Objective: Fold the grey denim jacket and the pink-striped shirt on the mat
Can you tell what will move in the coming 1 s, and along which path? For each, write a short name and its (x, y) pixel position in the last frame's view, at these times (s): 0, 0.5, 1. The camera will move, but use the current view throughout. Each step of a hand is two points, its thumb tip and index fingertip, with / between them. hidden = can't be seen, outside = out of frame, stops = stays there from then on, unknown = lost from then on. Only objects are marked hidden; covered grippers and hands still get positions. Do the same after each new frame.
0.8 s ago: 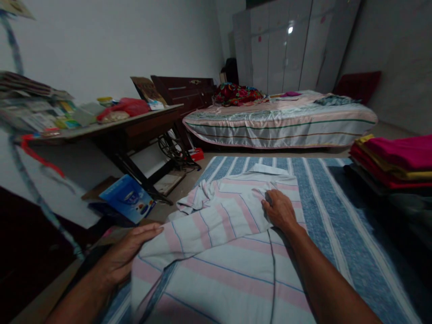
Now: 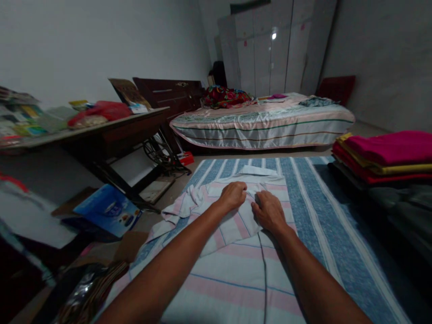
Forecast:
left hand: (243, 195)/(247, 194) (259, 185)/(259, 185) (257, 182)/(256, 182)

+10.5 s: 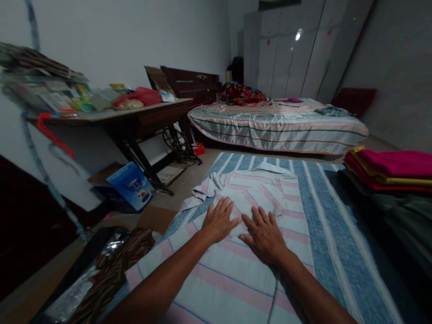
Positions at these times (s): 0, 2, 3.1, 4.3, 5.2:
pink-striped white shirt: (236, 243) hidden (233, 260) (236, 264) (227, 264)

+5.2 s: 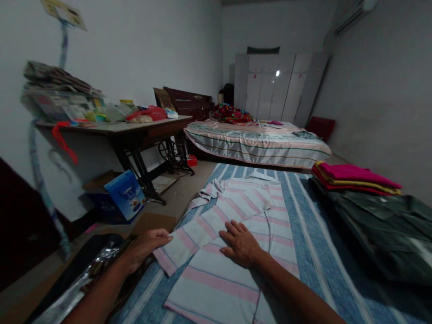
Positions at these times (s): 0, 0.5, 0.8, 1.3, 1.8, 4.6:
pink-striped white shirt: (233, 241) (231, 237) (232, 238) (232, 240) (234, 236) (241, 224)
left hand: (174, 238)/(169, 243) (172, 241)/(165, 246) (172, 245)/(166, 247) (170, 254)/(166, 250) (174, 236)/(171, 233) unknown
right hand: (222, 252)/(220, 233) (221, 251)/(220, 232) (222, 251)/(220, 232) (221, 251)/(220, 233) (221, 251)/(220, 232) (258, 182)/(259, 184)

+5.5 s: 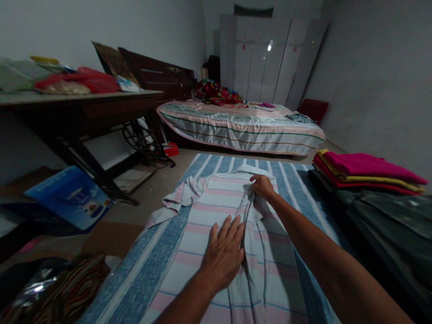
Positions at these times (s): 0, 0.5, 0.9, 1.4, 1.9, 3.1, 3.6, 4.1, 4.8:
pink-striped white shirt: (228, 236) (229, 247) (229, 262) (224, 270) (227, 269) (228, 253) (228, 248) stops
left hand: (237, 250)/(244, 226) (241, 246)/(247, 228) (241, 246)/(248, 227) (247, 247)/(250, 228) (248, 231)/(248, 216) (243, 236)/(248, 221) (241, 239)/(248, 221) (242, 238)/(248, 220) (249, 239)/(252, 228)
right hand: (254, 187)/(249, 182) (255, 225)/(251, 219) outside outside outside unknown

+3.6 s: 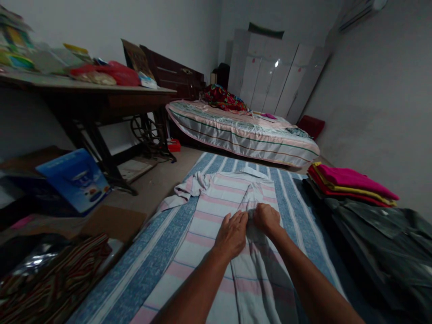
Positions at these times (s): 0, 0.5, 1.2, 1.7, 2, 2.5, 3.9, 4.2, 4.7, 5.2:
pink-striped white shirt: (229, 236) (230, 238) (231, 237) (229, 238) (229, 240) (229, 242) (229, 232) (233, 230) (232, 227) (231, 223)
left hand: (242, 228)/(248, 214) (243, 227)/(249, 214) (249, 229)/(252, 221) (249, 228)/(251, 220) (244, 226)/(250, 216) (245, 225)/(250, 217) (251, 215)/(252, 211) (253, 213)/(256, 207) stops

